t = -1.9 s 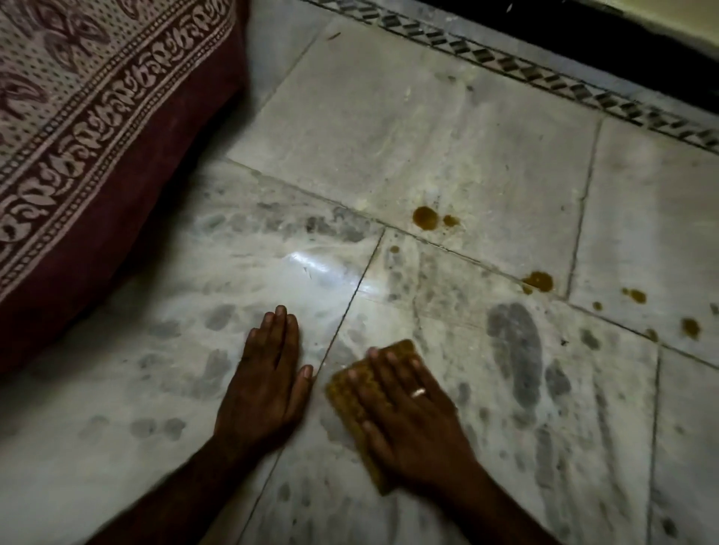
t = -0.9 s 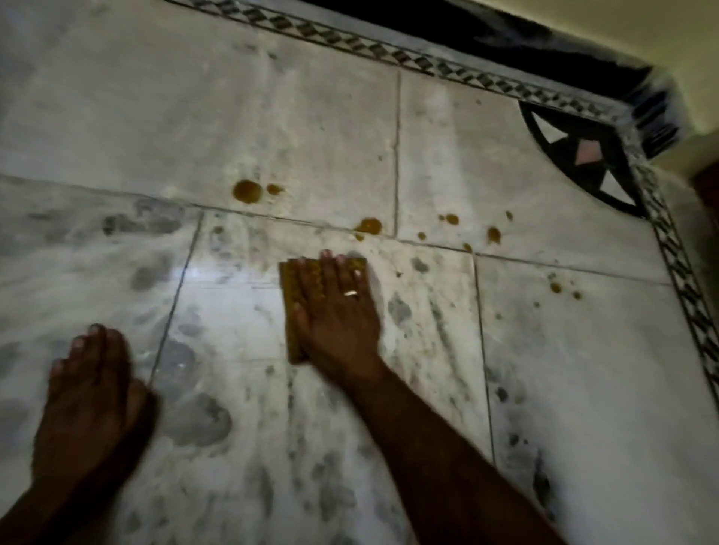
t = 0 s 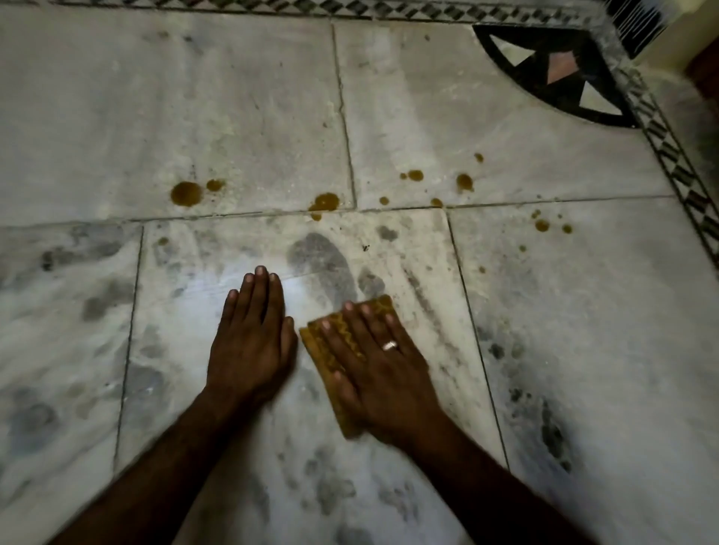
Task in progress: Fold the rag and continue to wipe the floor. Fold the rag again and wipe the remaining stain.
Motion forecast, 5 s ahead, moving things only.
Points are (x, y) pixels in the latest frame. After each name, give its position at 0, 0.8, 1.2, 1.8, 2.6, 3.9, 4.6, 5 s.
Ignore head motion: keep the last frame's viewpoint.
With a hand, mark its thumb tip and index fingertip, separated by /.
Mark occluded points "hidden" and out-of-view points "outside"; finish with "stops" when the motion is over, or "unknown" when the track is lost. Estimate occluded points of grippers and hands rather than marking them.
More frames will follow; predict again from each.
yellow-brown patterned rag: (362, 363) (516, 315) (485, 330) (507, 285) (509, 314) stops
left hand: (287, 320)/(270, 278) (411, 309)/(401, 268) (437, 292)/(428, 256) (464, 277)/(467, 236) (479, 245)/(548, 205) (477, 283)/(467, 240) (468, 322)/(492, 259) (474, 329)/(493, 259)
right hand: (342, 364)/(337, 318) (501, 305)/(514, 270) (467, 327)/(473, 284) (488, 276)/(497, 239) (620, 325)/(600, 268) (571, 304)/(560, 307) (534, 313)/(503, 288) (547, 317)/(526, 304)

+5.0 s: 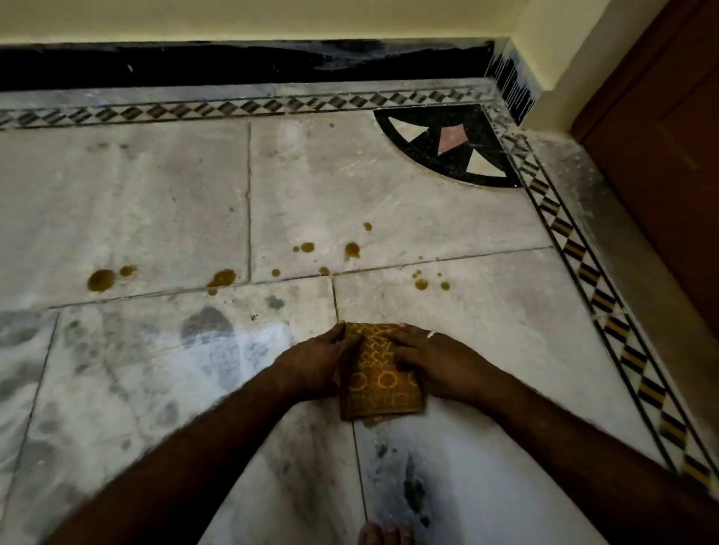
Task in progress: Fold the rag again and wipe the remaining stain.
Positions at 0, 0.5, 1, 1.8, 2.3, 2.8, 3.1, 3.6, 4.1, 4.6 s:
yellow-brown patterned rag: (381, 372) (380, 366) (386, 342) (377, 291) (364, 310) (358, 305) (375, 305) (386, 305) (378, 324) (417, 324)
left hand: (345, 388)/(363, 321) (354, 397)/(370, 331) (368, 297)/(372, 316) (328, 228)/(342, 249) (316, 280)/(322, 265) (301, 296)/(286, 249) (317, 293)/(303, 286) (338, 348)/(368, 301) (392, 344)/(388, 285) (397, 345)/(417, 304)
right hand: (410, 373)/(394, 361) (409, 341)/(404, 337) (421, 278)/(407, 287) (447, 290)/(431, 257) (433, 297)/(420, 269) (430, 310)/(423, 276) (432, 288)/(433, 274) (420, 279)/(423, 270) (377, 314)/(378, 305) (417, 316)/(415, 308)

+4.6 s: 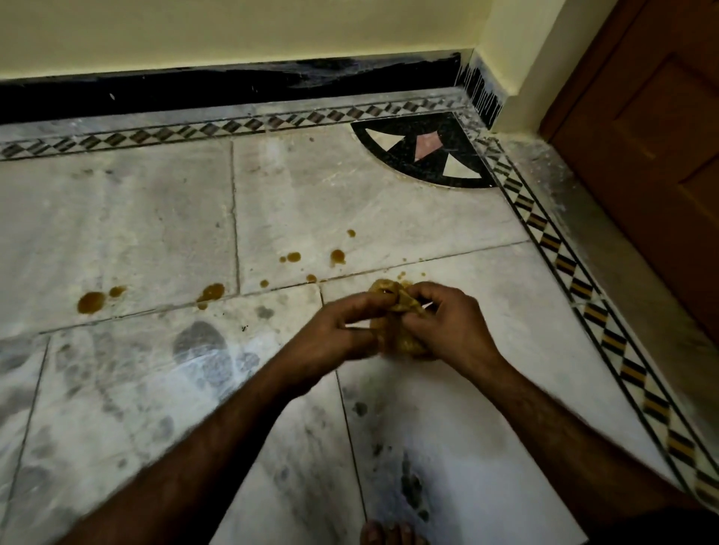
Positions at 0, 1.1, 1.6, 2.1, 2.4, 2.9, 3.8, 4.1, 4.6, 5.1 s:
yellow-brown patterned rag: (400, 320) (451, 337) (436, 275) (390, 327) (421, 286) (400, 293) (334, 293) (338, 263) (295, 325) (212, 305)
left hand: (381, 341)/(397, 301) (350, 341)/(338, 308) (350, 341)/(334, 306) (331, 338)/(319, 305) (329, 336)/(310, 303) (328, 336)/(306, 303) (298, 342)/(263, 316) (275, 348)/(232, 326) (210, 361)/(168, 345) (177, 366)/(147, 348)
right hand: (399, 313)/(397, 305) (425, 334)/(446, 306) (410, 269)/(427, 247) (367, 345)/(360, 310) (398, 284)/(408, 256) (380, 303)/(378, 272) (316, 310)/(304, 281) (314, 269)/(315, 239) (277, 353)/(260, 320) (186, 324)/(172, 296)

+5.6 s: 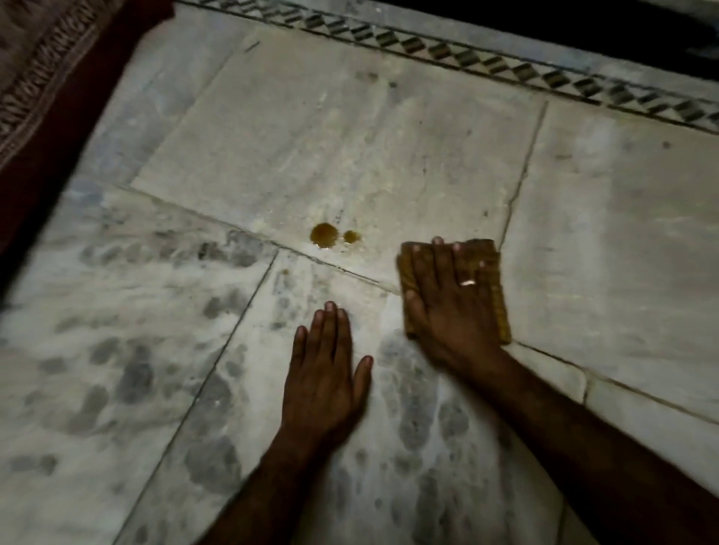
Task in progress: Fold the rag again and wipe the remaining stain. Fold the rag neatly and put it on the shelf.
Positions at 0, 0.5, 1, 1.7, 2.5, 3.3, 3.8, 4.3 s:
yellow-brown patterned rag: (453, 291) (439, 269) (310, 251) (272, 242) (636, 322) outside outside outside
left hand: (363, 358)/(339, 314) (309, 328)/(279, 295) (276, 337)/(246, 297) (277, 322)/(247, 299) (286, 334)/(258, 306) (506, 486)/(476, 409) (637, 465)/(617, 417) outside
right hand: (414, 292)/(422, 248) (408, 271)/(413, 231) (280, 270)/(265, 234) (241, 266)/(227, 233) (604, 312)/(615, 274) outside/(504, 515) outside outside

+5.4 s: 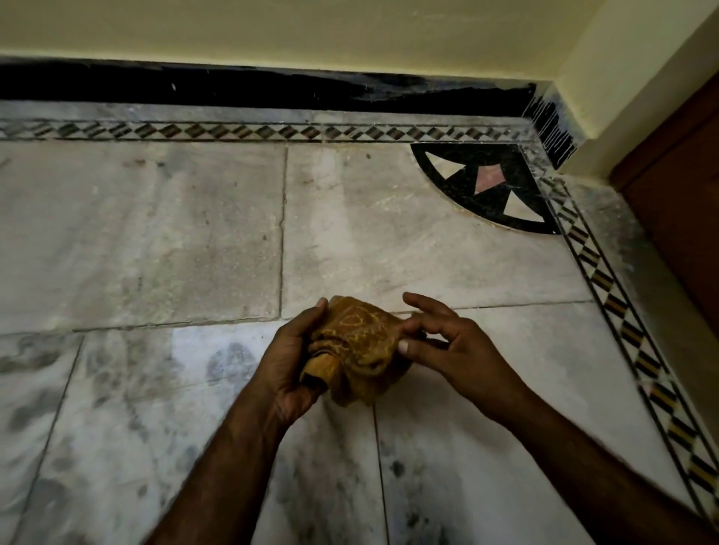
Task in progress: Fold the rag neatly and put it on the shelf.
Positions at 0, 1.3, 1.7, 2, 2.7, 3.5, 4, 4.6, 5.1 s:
yellow-brown patterned rag: (353, 348) (392, 308) (369, 306) (366, 378) (371, 341) (402, 325) (375, 346) (394, 330) (371, 329)
left hand: (333, 304)/(355, 312) (339, 276)/(376, 291) (240, 195)/(277, 222) (318, 346)/(322, 342) (301, 374)/(277, 297) (353, 379)/(391, 332) (377, 363)/(371, 328) (384, 360)/(386, 272) (358, 355)/(345, 280)
right hand: (399, 345)/(388, 331) (430, 269)/(420, 285) (498, 221)/(482, 232) (445, 339)/(450, 283) (456, 334)/(442, 297) (447, 284)/(452, 277) (388, 360)/(395, 331) (440, 295)/(398, 300) (385, 329)/(394, 299)

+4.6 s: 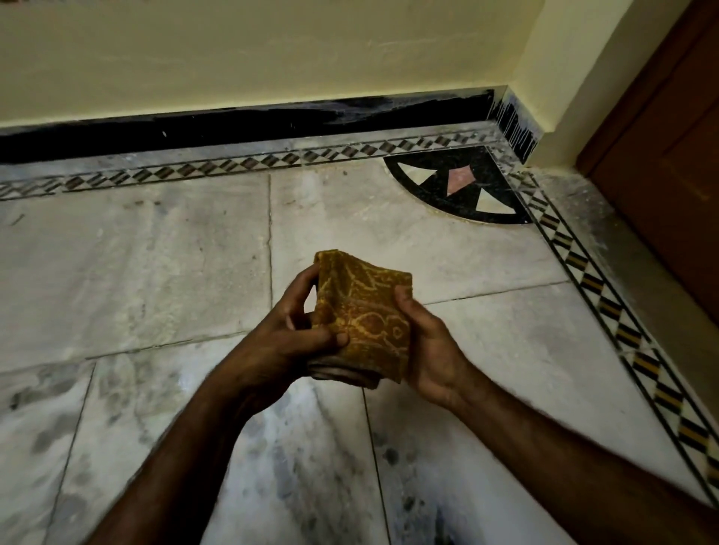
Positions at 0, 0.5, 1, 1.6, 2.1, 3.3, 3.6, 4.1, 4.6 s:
yellow-brown patterned rag: (359, 318) (345, 323) (336, 140) hidden hidden hidden hidden hidden hidden
left hand: (348, 342)/(343, 266) (334, 346)/(316, 281) (313, 175)/(284, 85) unknown
right hand: (396, 282)/(369, 295) (358, 322)/(365, 294) (378, 156)/(377, 119) unknown

